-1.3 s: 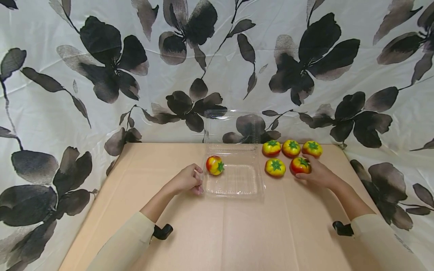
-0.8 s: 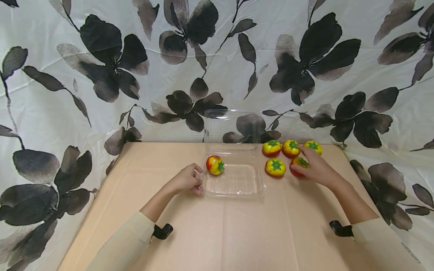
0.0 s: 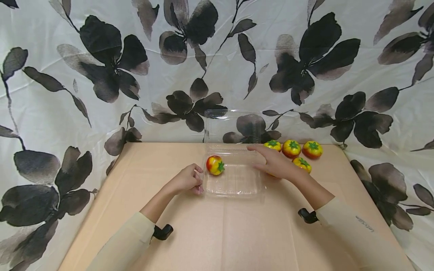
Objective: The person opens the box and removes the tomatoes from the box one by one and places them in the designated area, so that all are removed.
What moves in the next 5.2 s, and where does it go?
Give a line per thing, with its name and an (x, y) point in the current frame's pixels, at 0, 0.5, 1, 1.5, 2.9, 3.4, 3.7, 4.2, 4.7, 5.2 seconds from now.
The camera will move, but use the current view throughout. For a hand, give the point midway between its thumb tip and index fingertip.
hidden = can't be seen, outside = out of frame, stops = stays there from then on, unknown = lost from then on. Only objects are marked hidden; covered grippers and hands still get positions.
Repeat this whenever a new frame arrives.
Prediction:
red and yellow tomato: (215, 166) (215, 166) (215, 165) (214, 165) (221, 162) (234, 160) (248, 157) (278, 149) (306, 149) (321, 154)
right hand: (248, 157) (225, 163) (213, 163) (210, 165) (217, 163) (229, 160) (242, 157) (272, 148) (303, 145) (317, 150)

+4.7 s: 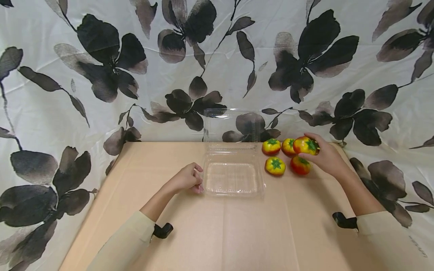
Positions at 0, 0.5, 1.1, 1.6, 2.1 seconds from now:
red and yellow tomato: (306, 147) (320, 152) (325, 158) (322, 165) (321, 165)
right hand: (302, 143) (316, 148) (323, 157) (322, 163) (322, 163)

